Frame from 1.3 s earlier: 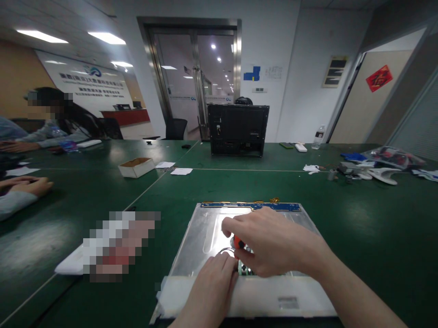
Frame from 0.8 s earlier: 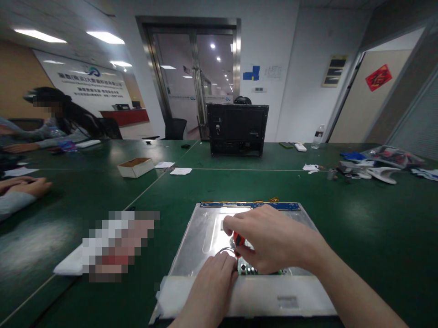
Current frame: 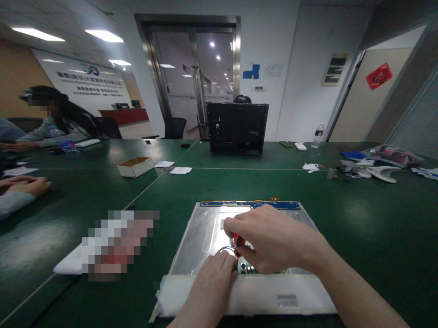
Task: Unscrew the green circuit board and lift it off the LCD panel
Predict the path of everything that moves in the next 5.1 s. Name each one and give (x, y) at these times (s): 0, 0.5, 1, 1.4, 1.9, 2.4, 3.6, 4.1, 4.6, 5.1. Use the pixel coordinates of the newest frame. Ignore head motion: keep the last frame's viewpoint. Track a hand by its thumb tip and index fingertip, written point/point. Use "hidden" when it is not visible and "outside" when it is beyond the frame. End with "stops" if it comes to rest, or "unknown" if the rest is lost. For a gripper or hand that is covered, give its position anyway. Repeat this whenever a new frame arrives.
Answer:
orange and black screwdriver: (238, 241) (240, 239) (239, 238) (240, 238) (245, 231) (257, 213) (279, 204) (280, 205) stops
left hand: (230, 268)/(238, 269) (230, 269)/(237, 270) (228, 271)/(238, 271) (229, 271)/(235, 275) (230, 272)/(236, 273) (231, 275)/(237, 274) (237, 222)/(237, 222) (240, 217)/(235, 220) (269, 229)/(267, 229) (274, 242)/(274, 240)
right hand: (242, 250)/(238, 245) (240, 248)/(239, 242) (239, 244)/(240, 243) (236, 247)/(238, 241) (241, 241)/(243, 233) (253, 222)/(255, 213) (283, 206)/(280, 208) (283, 207)/(279, 209) (284, 206)/(281, 209) (285, 205)/(283, 209)

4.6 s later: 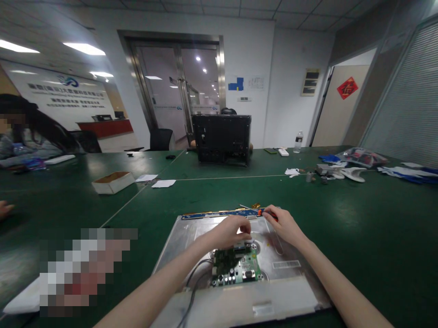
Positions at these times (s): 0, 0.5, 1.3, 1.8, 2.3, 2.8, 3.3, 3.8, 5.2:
orange and black screwdriver: (262, 211) (263, 212) (264, 212) (269, 202) (266, 214) (259, 219) stops
left hand: (249, 238)/(248, 238) (255, 251)/(255, 249) (254, 250)/(256, 249) stops
right hand: (263, 214)/(262, 216) (264, 213)/(263, 216) (262, 215)/(268, 214) (268, 203)/(277, 199) (263, 206)/(266, 194) (257, 216)/(257, 202) (257, 222)/(254, 204) stops

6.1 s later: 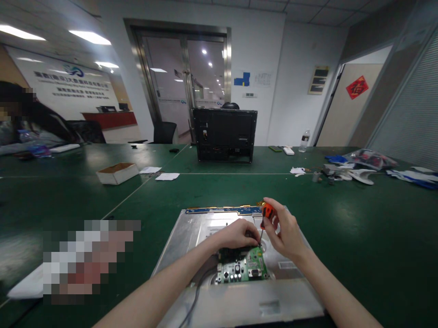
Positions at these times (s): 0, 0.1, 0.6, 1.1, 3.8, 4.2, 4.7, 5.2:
left hand: (257, 245)/(261, 247) (257, 246)/(261, 247) (257, 247)/(261, 248) (257, 247)/(261, 247) (255, 286)/(268, 293) (253, 243)/(258, 241) (257, 245)/(260, 247) (258, 247)/(261, 248)

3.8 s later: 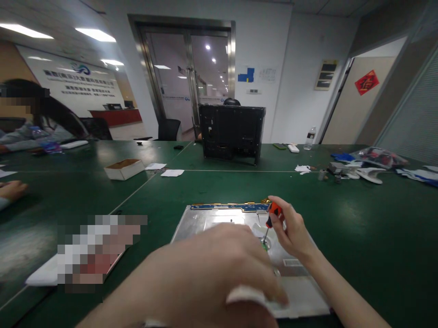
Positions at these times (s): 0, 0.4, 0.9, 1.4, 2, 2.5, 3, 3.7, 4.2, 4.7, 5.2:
left hand: (262, 282)/(275, 290) (257, 240)/(263, 238) (261, 242)/(264, 243) stops

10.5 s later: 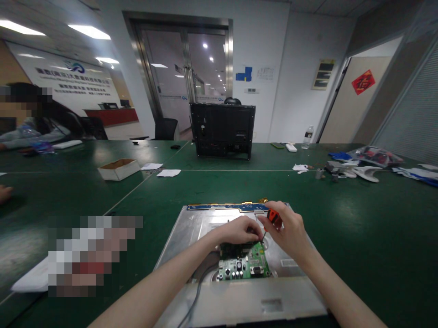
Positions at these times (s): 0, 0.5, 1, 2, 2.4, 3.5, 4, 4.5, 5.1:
orange and black screwdriver: (270, 219) (268, 216) (266, 217) (265, 217) (261, 216) (269, 214) stops
right hand: (263, 216)/(262, 208) (266, 216)/(262, 203) (263, 215)/(259, 199) (263, 220)/(260, 205) (265, 217)/(258, 200) (264, 215)/(268, 201) (263, 215)/(266, 200) (268, 213)/(265, 199) (266, 216)/(266, 203)

